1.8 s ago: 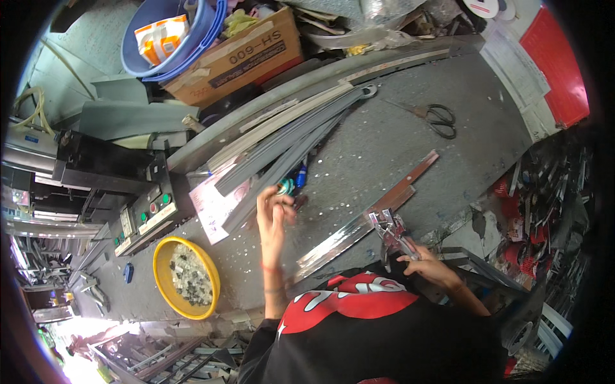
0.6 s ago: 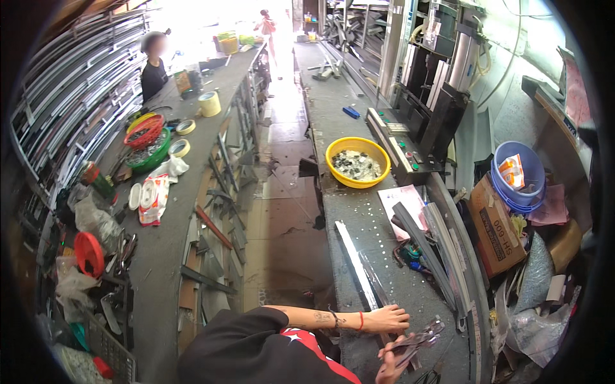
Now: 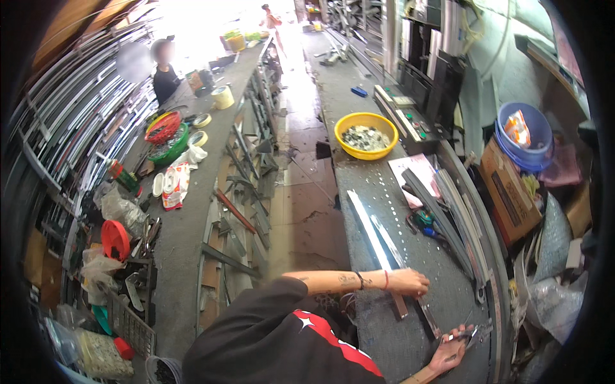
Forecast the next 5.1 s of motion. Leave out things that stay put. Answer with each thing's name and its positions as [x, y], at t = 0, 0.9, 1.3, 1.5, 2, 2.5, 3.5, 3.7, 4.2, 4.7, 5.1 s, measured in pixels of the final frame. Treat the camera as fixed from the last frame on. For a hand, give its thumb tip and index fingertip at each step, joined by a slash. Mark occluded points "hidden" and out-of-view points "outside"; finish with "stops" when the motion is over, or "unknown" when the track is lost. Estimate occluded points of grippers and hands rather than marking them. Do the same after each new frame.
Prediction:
metal hole punch pliers: [469, 335] [468, 314] [468, 317] [466, 316] [466, 311] [464, 317] [485, 278] [486, 291] [451, 284] [452, 276] [454, 270]
teal pleated blind with metal rails: [404, 276] [423, 272] [434, 274] [429, 278] [437, 283] [444, 277] [464, 225] [467, 222] [460, 230] [461, 223] [457, 221]
left hand: [414, 298]/[416, 293] [429, 274]/[435, 271] [435, 288]/[443, 282] [431, 294]/[446, 288] [433, 305]/[439, 296] [448, 283]/[441, 297] [468, 246]/[454, 263] [471, 237]/[465, 258] [468, 255]/[457, 267] [469, 247]/[456, 259] [466, 242]/[457, 250]
right hand: [464, 345]/[473, 323] [445, 321]/[455, 303] [447, 324]/[456, 308] [450, 325]/[457, 309] [448, 322]/[445, 314] [444, 327]/[450, 312] [461, 286]/[478, 268] [455, 287]/[480, 279] [421, 286]/[460, 278] [425, 282]/[458, 267] [430, 277]/[460, 260]

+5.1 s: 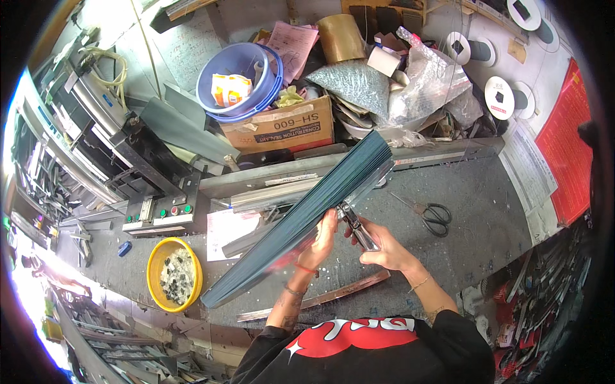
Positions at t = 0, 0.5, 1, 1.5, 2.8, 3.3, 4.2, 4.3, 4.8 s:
metal hole punch pliers: [357, 228] [351, 228] [370, 247] [394, 217] [395, 194] [395, 209] [393, 237] [405, 235] [407, 227]
teal pleated blind with metal rails: [306, 219] [296, 235] [312, 250] [311, 228] [358, 234] [359, 229] [362, 233] stops
left hand: [331, 210]/[334, 220] [331, 221]/[329, 210] [345, 232]/[339, 222] [348, 224]/[358, 227] [346, 246]/[360, 241] [343, 246]/[350, 239] [349, 249]/[357, 242] stops
right hand: [361, 258]/[347, 216] [348, 244]/[342, 233] [374, 272]/[366, 257] [399, 255]/[385, 217] [407, 208]/[390, 190] [399, 192]/[385, 172] [402, 262]/[390, 247] [406, 260]/[395, 245] [407, 256]/[398, 249]

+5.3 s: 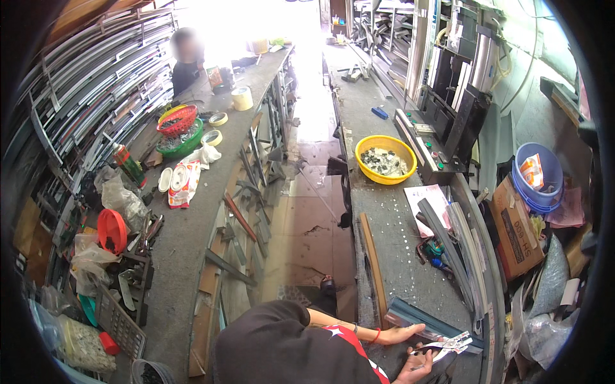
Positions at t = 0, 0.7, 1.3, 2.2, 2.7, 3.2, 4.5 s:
metal hole punch pliers: [448, 347] [438, 338] [439, 340] [401, 348] [399, 347] [397, 348] [385, 371]
teal pleated blind with metal rails: [432, 326] [428, 330] [433, 331] [441, 328] [442, 329] [441, 327] [446, 307]
left hand: [422, 325]/[425, 332] [412, 321]/[407, 338] [407, 319]/[401, 327] [419, 318]/[410, 327] [416, 321]/[402, 332] [413, 320]/[405, 329] [414, 293]/[418, 285]
right hand: [421, 354]/[427, 347] [411, 352]/[425, 335] [420, 353]/[432, 336] [383, 364]/[393, 345] [389, 361]/[394, 343] [386, 363]/[392, 343] outside/[375, 372]

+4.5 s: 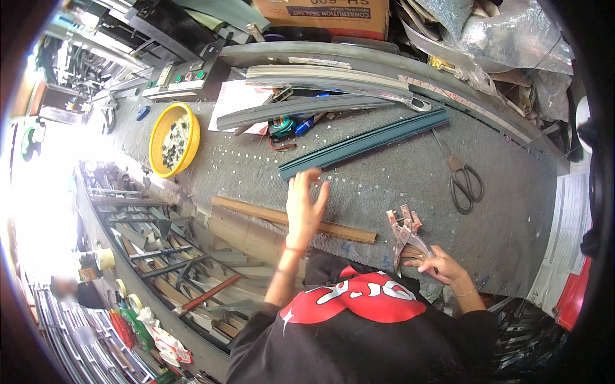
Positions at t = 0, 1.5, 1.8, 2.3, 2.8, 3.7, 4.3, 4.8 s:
metal hole punch pliers: [407, 237] [413, 256] [413, 244] [433, 225] [424, 197] [411, 169] [416, 169] [405, 174]
teal pleated blind with metal rails: [365, 145] [326, 98] stops
brown pleated blind with metal rails: [290, 220] [331, 202] [332, 201] [333, 190] [330, 180] [335, 174] [359, 189] [352, 189]
left hand: [324, 179]/[317, 169] [345, 207]/[346, 192] [353, 210]/[355, 195] [361, 190]/[355, 174] [366, 180]/[360, 165] [363, 166]/[360, 163] [389, 189]/[390, 176] [363, 185]/[379, 196]
right hand: [422, 269]/[404, 246] [412, 300]/[393, 268] [396, 279]/[399, 249] [426, 253]/[417, 225] [419, 220]/[409, 199] [399, 204]/[398, 167] [413, 199]/[401, 176] [405, 205]/[393, 181]

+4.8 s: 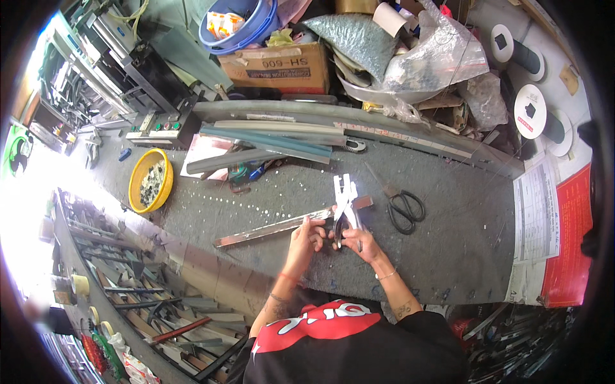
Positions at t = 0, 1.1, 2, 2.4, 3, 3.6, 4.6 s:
metal hole punch pliers: [345, 206] [345, 210] [314, 195] [269, 215] [275, 210] [281, 216] [292, 211]
brown pleated blind with metal rails: [296, 222] [294, 193] [222, 205] [213, 229] [214, 226] [222, 232] [248, 265]
left hand: [307, 219]/[324, 228] [302, 193]/[312, 201] [243, 182]/[255, 181] [228, 211]/[224, 194] [237, 206]/[237, 196] [245, 213]/[243, 206] [270, 212]/[261, 205]
right hand: [346, 232]/[335, 214] [343, 253]/[333, 205] [318, 234]/[303, 180] [289, 258]/[252, 196] [296, 249]/[257, 199] [300, 249]/[264, 201] [293, 232]/[287, 223]

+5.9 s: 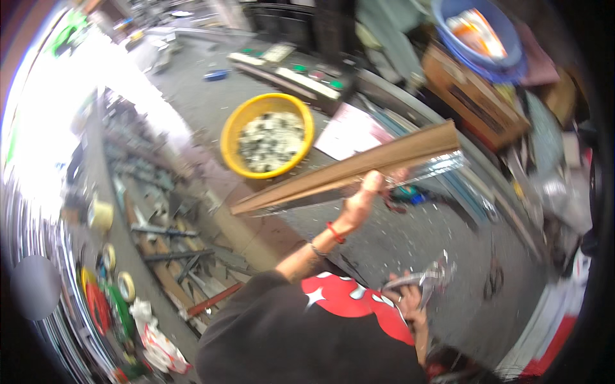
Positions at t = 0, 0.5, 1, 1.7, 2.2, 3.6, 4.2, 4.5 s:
metal hole punch pliers: [427, 278] [403, 256] [403, 248] [397, 240] [408, 271] [395, 305] [416, 242] [439, 241]
brown pleated blind with metal rails: [351, 173] [366, 213] [365, 211] [343, 222] [360, 203] [407, 242] [414, 241] [435, 232]
left hand: [371, 174]/[385, 185] [390, 214]/[391, 215] [401, 215]/[397, 225] [394, 220]/[397, 208] [393, 210]/[396, 208] [370, 220]/[370, 225] [378, 218]/[383, 224] [402, 223]/[408, 233]
right hand: [403, 315]/[409, 270] [381, 284]/[393, 256] [385, 280]/[399, 234] [386, 248]/[387, 236] [397, 300]/[398, 271] [369, 329]/[383, 299] [395, 270]/[402, 238] [411, 274]/[426, 240]

